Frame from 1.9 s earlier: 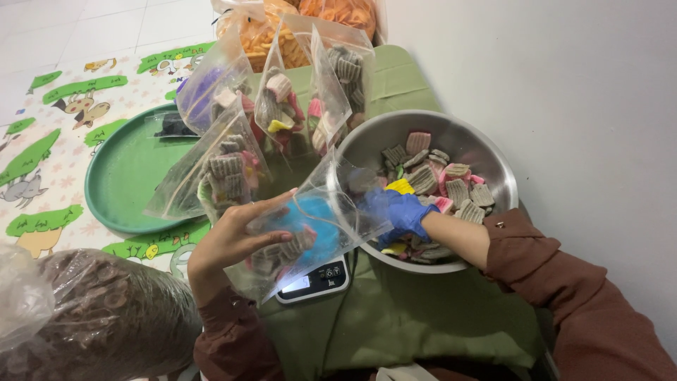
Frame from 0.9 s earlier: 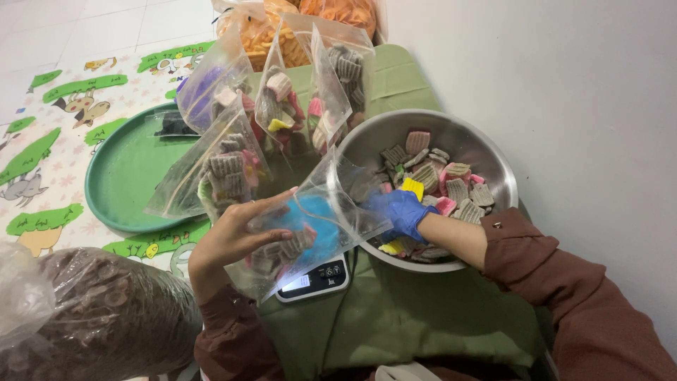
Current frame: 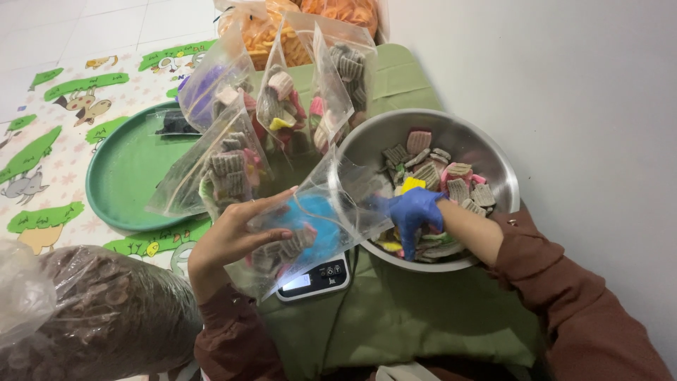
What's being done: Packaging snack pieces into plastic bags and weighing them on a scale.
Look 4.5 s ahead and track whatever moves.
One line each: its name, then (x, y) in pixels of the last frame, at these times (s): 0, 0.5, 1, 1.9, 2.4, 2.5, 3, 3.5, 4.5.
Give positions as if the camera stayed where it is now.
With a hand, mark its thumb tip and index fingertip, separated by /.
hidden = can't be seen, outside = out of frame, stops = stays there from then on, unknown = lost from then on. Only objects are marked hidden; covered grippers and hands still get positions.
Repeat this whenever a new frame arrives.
right hand: (416, 266)/(374, 217) (386, 241)/(362, 200) (370, 226)/(367, 200) (362, 222)/(355, 195) (379, 238)/(362, 210) (379, 235)/(363, 207) (368, 215)/(352, 197) (376, 229)/(355, 198) (360, 232)/(354, 196)

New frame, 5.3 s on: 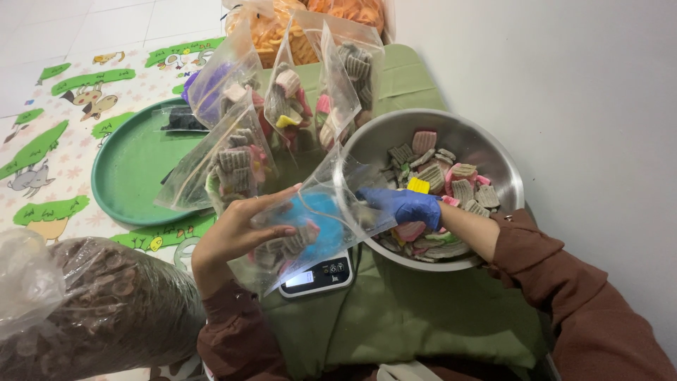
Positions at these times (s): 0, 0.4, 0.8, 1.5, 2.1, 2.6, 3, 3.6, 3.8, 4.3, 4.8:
handful of pink, cream and grey ridged snacks: (369, 212) (369, 208) (370, 189) (394, 129) (390, 138) (383, 148) (382, 155) (377, 173) (348, 208) (341, 214) (339, 213)
right hand: (360, 230)/(354, 193) (352, 233)/(346, 187) (363, 212)/(350, 163) (375, 137)/(397, 98) (371, 147)/(384, 114) (364, 163)/(381, 122) (383, 147)/(376, 114) (379, 154)/(375, 134) (371, 151)/(373, 135) (361, 162)/(362, 136) (360, 160)/(364, 133)

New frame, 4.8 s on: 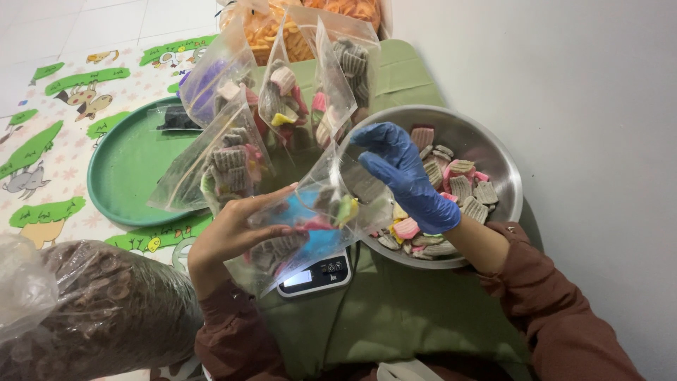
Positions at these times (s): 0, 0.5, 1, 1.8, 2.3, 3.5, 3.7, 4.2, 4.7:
clear zip bag partly filled with snacks: (307, 220) (307, 221) (308, 221) (305, 222) (309, 235) (315, 241) (308, 234) (313, 234) (314, 233)
handful of pink, cream and grey ridged snacks: (336, 213) (337, 213) (338, 213) (335, 213) (331, 244) (322, 253) (312, 246) stops
left hand: (294, 235)/(297, 188) (294, 236)/(297, 190) (294, 235)/(298, 188) (291, 238)/(294, 191) (305, 246)/(315, 200) (311, 245)/(324, 204) (299, 239)/(311, 201) stops
right hand: (356, 158)/(360, 131) (354, 161)/(354, 152) (354, 160)/(353, 152) (359, 174)/(354, 173) (363, 247)/(339, 234) (358, 239)/(333, 232) (393, 190)/(375, 188) (381, 188)/(373, 167) (377, 222)/(363, 192)

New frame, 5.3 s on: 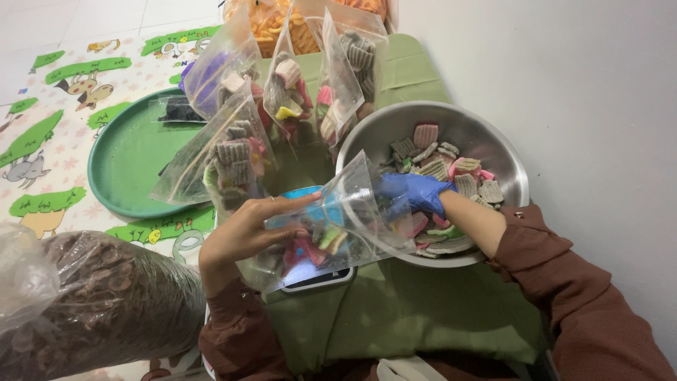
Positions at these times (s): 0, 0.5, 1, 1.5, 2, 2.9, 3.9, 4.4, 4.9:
right hand: (384, 215)/(370, 188) (383, 216)/(370, 188) (418, 219)/(396, 189) (417, 215)/(398, 194) (415, 212)/(395, 191) (409, 210)/(391, 191) (395, 209)/(385, 194) stops

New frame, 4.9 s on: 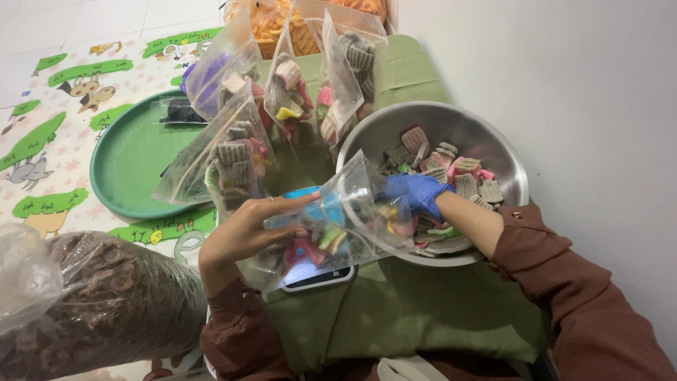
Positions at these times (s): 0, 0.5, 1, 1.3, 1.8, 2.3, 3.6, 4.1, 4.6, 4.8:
right hand: (394, 209)/(383, 194) (398, 208)/(387, 192) (398, 204)/(386, 192) (398, 202)/(387, 192) (399, 202)/(386, 193) (397, 209)/(388, 188) (399, 216)/(388, 191) (399, 218)/(387, 194) stops

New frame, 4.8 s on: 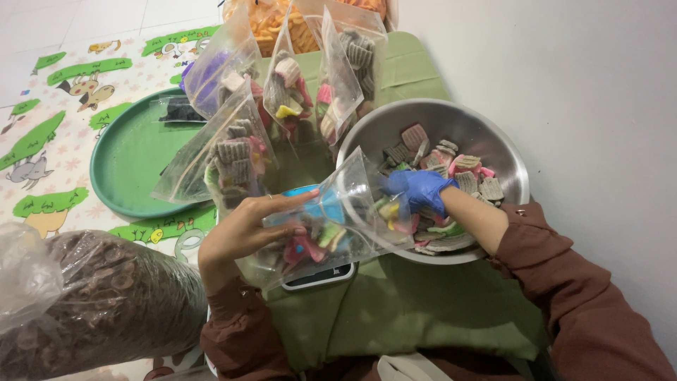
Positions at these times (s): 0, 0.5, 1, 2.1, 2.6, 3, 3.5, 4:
clear zip bag partly filled with snacks: (318, 226) (319, 226) (318, 227) (317, 217) (316, 217) (316, 220) (313, 221) (304, 228)
handful of yellow, white and grey ridged snacks: hidden hidden hidden (412, 146) (409, 171) (411, 174) (401, 168) (351, 206)
left hand: (306, 234)/(317, 195) (307, 234)/(317, 195) (307, 234)/(319, 194) (304, 226)/(310, 182) (303, 226)/(309, 183) (305, 227)/(311, 187) (306, 228)/(313, 186) (310, 229)/(319, 185)
right hand: (398, 220)/(385, 196) (401, 218)/(387, 193) (389, 227)/(374, 193) (401, 170)/(404, 132) (411, 199)/(397, 155) (416, 200)/(395, 160) (407, 198)/(391, 155) (352, 228)/(330, 190)

